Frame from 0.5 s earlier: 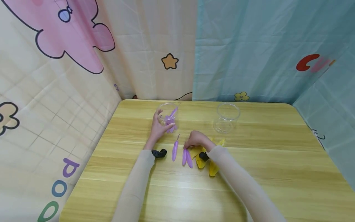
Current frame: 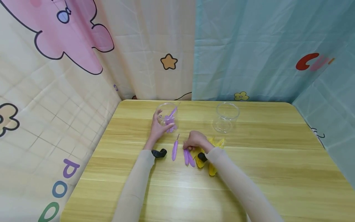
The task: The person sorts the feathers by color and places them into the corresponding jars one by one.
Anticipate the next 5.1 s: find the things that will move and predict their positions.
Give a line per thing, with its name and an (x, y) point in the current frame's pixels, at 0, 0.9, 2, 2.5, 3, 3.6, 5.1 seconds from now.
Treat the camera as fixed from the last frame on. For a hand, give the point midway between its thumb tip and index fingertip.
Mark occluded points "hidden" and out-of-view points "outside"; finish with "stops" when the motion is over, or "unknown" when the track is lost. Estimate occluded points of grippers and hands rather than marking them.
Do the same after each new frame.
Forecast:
purple feather: (186, 157) (187, 154) (177, 119) (186, 142) (184, 147) (187, 148) (187, 148)
purple feather: (191, 158) (191, 156) (179, 117) (189, 144) (191, 149) (187, 147) (171, 118)
right hand: (185, 150) (185, 147) (183, 108) (186, 133) (188, 139) (187, 137) (182, 117)

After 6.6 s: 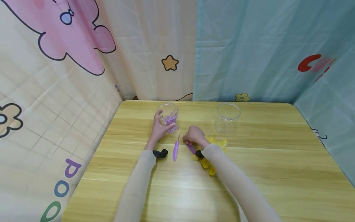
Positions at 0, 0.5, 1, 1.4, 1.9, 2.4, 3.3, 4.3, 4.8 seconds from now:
purple feather: (176, 150) (176, 150) (176, 150) (176, 150) (176, 150) (176, 150) (177, 153) (178, 123) (172, 110)
purple feather: (191, 148) (192, 148) (181, 128) (175, 109) (172, 118) hidden hidden hidden hidden
right hand: (184, 141) (184, 142) (184, 117) (183, 100) (179, 110) (180, 133) (183, 143) (190, 121) (183, 104)

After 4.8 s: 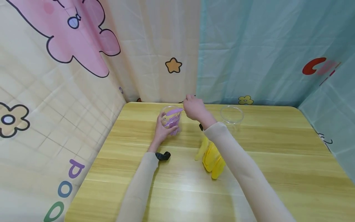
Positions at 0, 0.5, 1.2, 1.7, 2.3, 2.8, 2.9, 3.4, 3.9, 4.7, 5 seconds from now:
left hand: (169, 119) (169, 119) (169, 119) (169, 119) (169, 119) (169, 119) (169, 119) (167, 119) (159, 111) (205, 137) (204, 139)
right hand: (185, 106) (180, 112) (212, 107) (241, 107) (233, 120) (230, 120) stops

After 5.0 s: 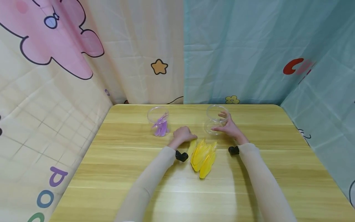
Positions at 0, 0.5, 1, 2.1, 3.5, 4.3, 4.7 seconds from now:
pale yellow feather: (192, 147) (188, 140) (206, 107) (214, 123) (214, 123) (214, 123) hidden
yellow feather: (198, 152) (198, 152) (198, 152) (198, 152) (198, 150) (194, 137) (207, 113)
left hand: (192, 139) (192, 130) (205, 93) (201, 116) (202, 132) (198, 120) (200, 95)

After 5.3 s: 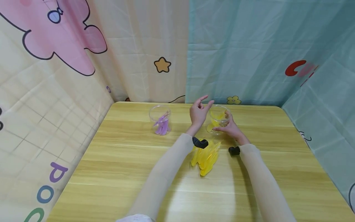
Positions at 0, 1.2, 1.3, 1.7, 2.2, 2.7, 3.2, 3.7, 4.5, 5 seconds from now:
yellow feather: (196, 156) (196, 156) (196, 157) (199, 154) (209, 126) (214, 110) (216, 122) hidden hidden hidden
yellow feather: (192, 147) (192, 147) (192, 147) (192, 147) (192, 147) (192, 147) (192, 147) (192, 147) (194, 145) (192, 139)
left hand: (210, 98) (203, 144) (202, 144) (201, 139) (204, 111) (205, 97) (209, 107) (202, 129) (204, 139) (204, 132)

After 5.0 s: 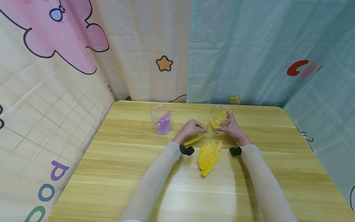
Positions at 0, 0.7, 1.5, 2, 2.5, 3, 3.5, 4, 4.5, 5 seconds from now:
yellow feather: (194, 139) (208, 124) (218, 111) (217, 120) hidden hidden hidden hidden hidden hidden
yellow feather: (207, 153) (207, 153) (207, 153) (207, 153) (207, 153) (207, 153) (206, 148) (204, 144) (208, 137) (213, 109)
left hand: (206, 132) (212, 111) (213, 97) (206, 110) (209, 132) (208, 142) (207, 138) (205, 132) (205, 122) (205, 100)

